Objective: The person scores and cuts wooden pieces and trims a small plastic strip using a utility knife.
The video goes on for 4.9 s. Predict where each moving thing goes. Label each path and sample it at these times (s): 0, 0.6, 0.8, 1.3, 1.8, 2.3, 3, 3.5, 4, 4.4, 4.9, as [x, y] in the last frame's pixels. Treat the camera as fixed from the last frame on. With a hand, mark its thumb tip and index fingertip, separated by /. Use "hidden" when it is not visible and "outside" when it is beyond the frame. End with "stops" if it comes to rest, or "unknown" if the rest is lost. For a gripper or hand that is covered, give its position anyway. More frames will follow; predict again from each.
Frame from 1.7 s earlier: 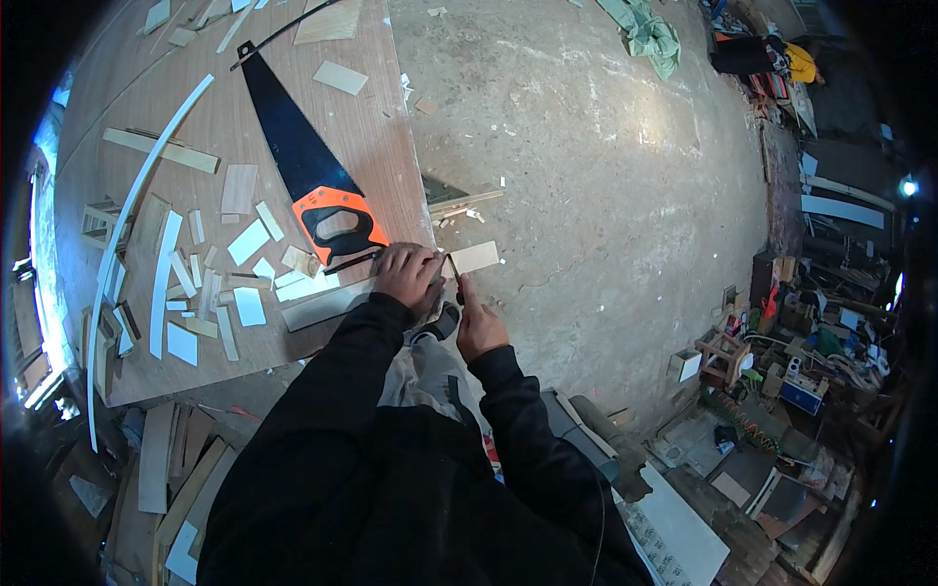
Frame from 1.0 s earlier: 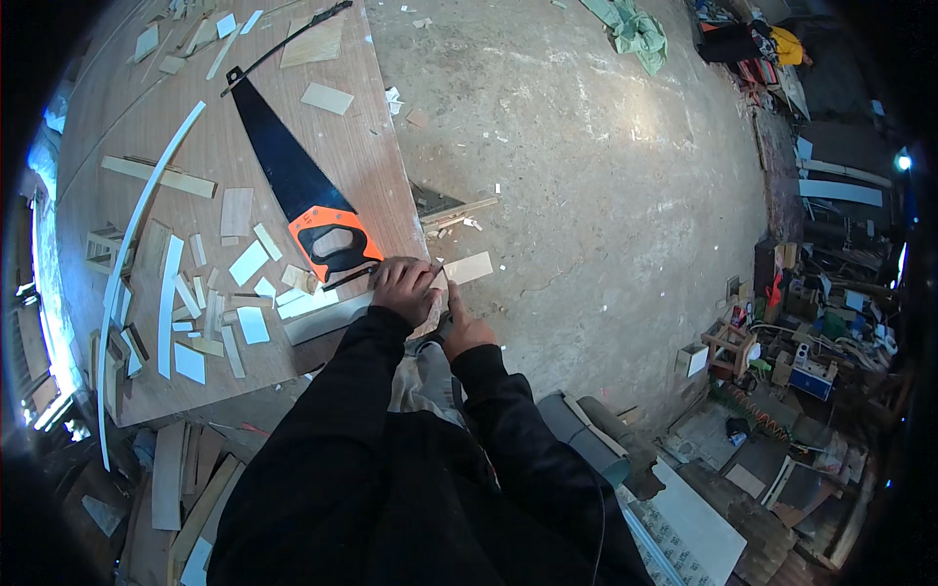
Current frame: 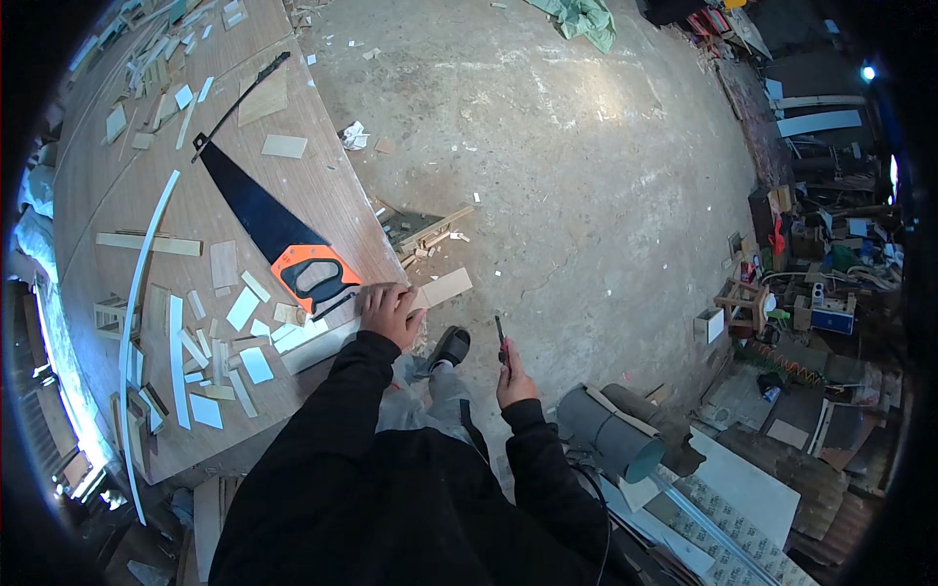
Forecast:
red utility knife: [503, 344] [497, 335] [507, 322] [534, 300] [694, 295] [684, 303] [515, 272] [449, 297] [443, 297] [441, 298] [437, 292]
long wooden strip with one white face: [380, 321] [382, 311] [392, 294] [417, 326] [553, 345] [551, 369] [394, 326] [382, 314] stops
left hand: [420, 313]/[414, 290] [422, 312]/[411, 289] [425, 301]/[416, 283] [449, 320]/[446, 305] [601, 356]/[618, 335] [588, 373]/[610, 358] [442, 318]/[433, 286] [425, 302]/[418, 275] stops
right hand: [503, 369]/[512, 338] [495, 352]/[501, 334] [504, 340]/[511, 324] [511, 320]/[522, 307] [655, 322]/[665, 308] [651, 332]/[658, 320] [513, 296]/[517, 276] [469, 325]/[456, 287] [464, 325]/[450, 287] [458, 338]/[448, 290] [448, 329]/[441, 282]

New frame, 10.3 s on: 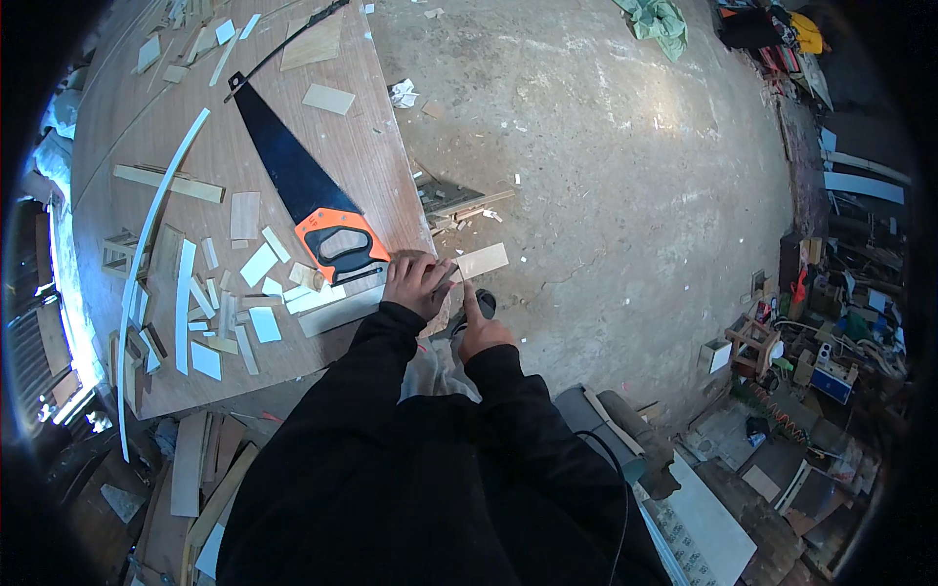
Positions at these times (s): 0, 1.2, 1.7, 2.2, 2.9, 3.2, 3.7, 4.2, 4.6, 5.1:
red utility knife: [465, 284] [470, 285] [463, 277] [463, 278] [536, 323] [474, 297] [467, 291] [461, 284] [459, 273] [463, 287]
right hand: [469, 336]/[472, 282] [481, 321]/[476, 275] [470, 323]/[468, 272] [468, 325]/[468, 276] [535, 350]/[548, 316] [482, 330]/[488, 290] [480, 329]/[476, 289] [466, 327]/[465, 279] [457, 302]/[462, 270] [470, 337]/[468, 297]

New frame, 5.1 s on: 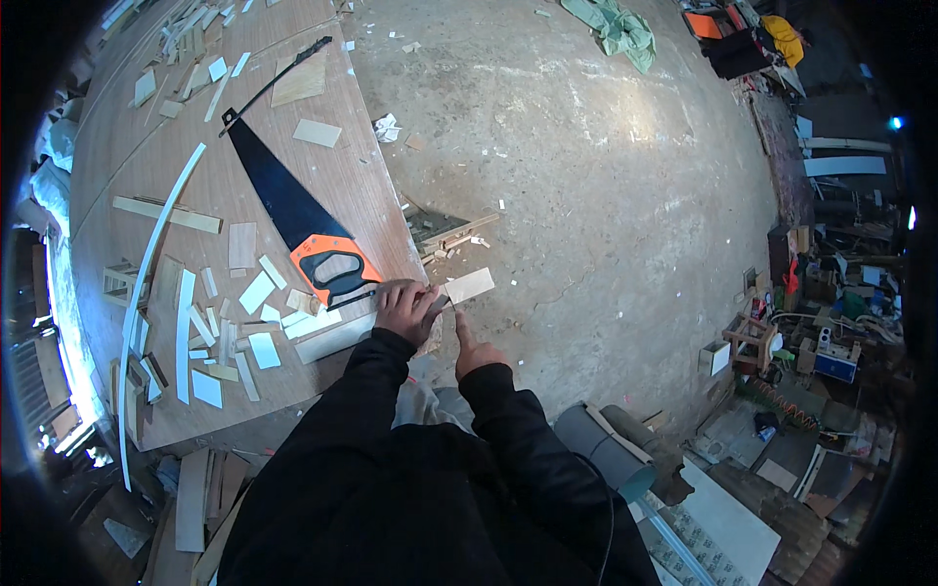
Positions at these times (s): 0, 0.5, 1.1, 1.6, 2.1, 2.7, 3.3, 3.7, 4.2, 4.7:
red utility knife: [454, 306] [554, 383] [564, 326] [645, 330] [668, 317] [578, 313] [486, 336] [460, 323] stops
long wooden strip with one white face: [396, 315] [396, 313] [409, 316] [484, 365] [565, 399] [418, 364] [393, 322] stops
left hand: [437, 312]/[435, 290] [437, 308]/[430, 282] [443, 310]/[440, 298] [524, 365]/[518, 350] [608, 397]/[584, 384] [461, 341]/[442, 311] [438, 315]/[432, 291] stops
right hand: [464, 353]/[460, 316] [551, 403]/[558, 377] [561, 359]/[577, 326] [607, 345]/[616, 336] [620, 367]/[637, 347] [565, 332]/[566, 333] [497, 363]/[494, 325] [474, 351]/[468, 314] stops

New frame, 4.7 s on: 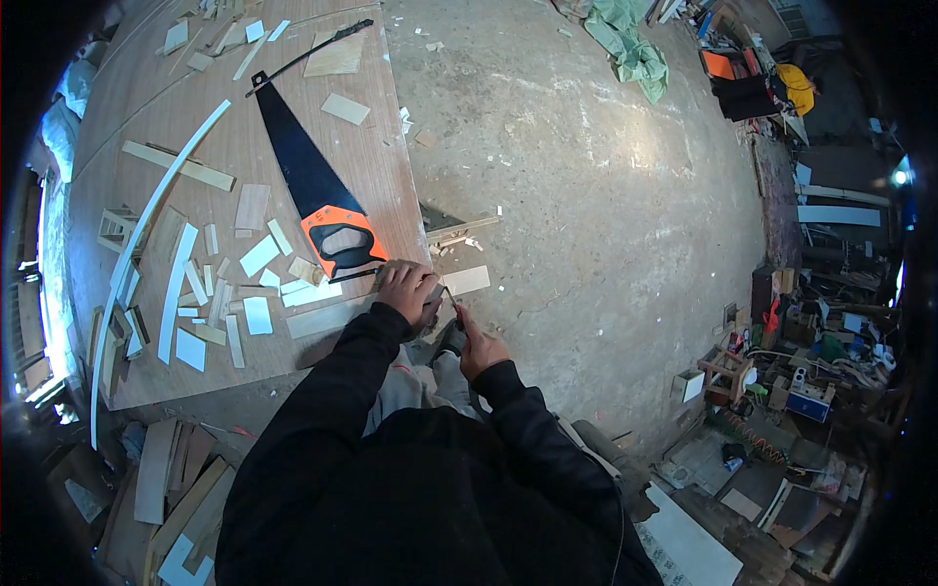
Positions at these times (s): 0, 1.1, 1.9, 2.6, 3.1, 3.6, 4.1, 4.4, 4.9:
red utility knife: [457, 312] [475, 369] [452, 304] [452, 299] [450, 298] [450, 309] [451, 314] [480, 343] [547, 326]
right hand: [469, 340]/[464, 305] [477, 393]/[475, 361] [460, 335]/[460, 296] [459, 339]/[459, 295] [451, 343]/[457, 297] [455, 355]/[459, 307] [455, 360]/[458, 315] [481, 372]/[484, 335] [537, 347]/[540, 338]

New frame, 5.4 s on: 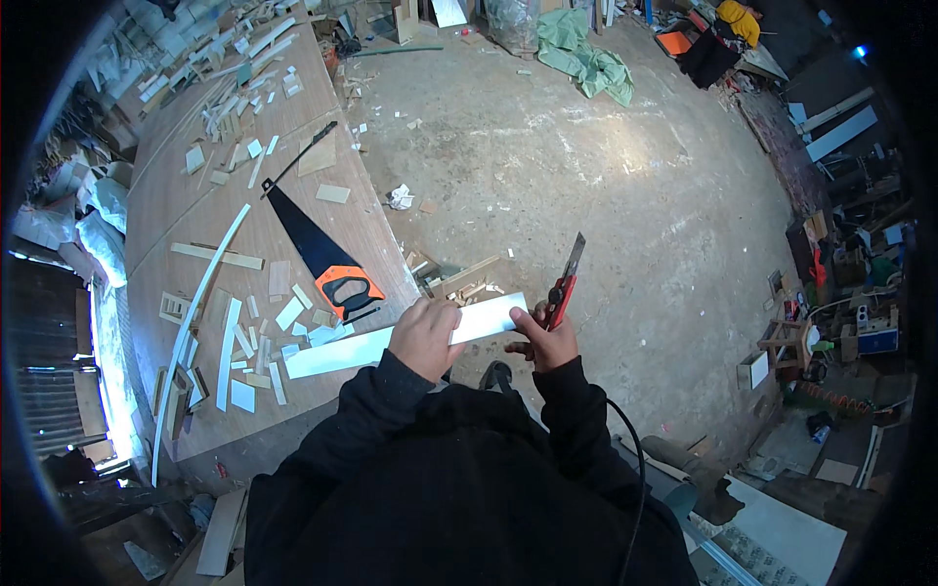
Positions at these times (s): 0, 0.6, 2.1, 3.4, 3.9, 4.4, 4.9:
red utility knife: [564, 284] [642, 290] [673, 406] [707, 290] [656, 319] [612, 305] [606, 317]
long wooden strip with one white face: [409, 338] [556, 396] [670, 397] [408, 369] [362, 369] [324, 347] [324, 347]
small white-faced wooden piece: hidden hidden [622, 310] [651, 284] [605, 315] [531, 313] [504, 276]
left hand: [459, 341]/[455, 320] [542, 368]/[537, 369] [601, 305]/[617, 244] [450, 318]/[447, 295] [416, 340]/[403, 317] [493, 336]/[491, 292] [518, 274]/[532, 251]
right hand: [514, 313]/[533, 319] [582, 317]/[612, 315] [639, 345]/[667, 364] [673, 289]/[686, 293] [623, 323]/[641, 324] [554, 324]/[579, 325] [589, 332]/[602, 314]

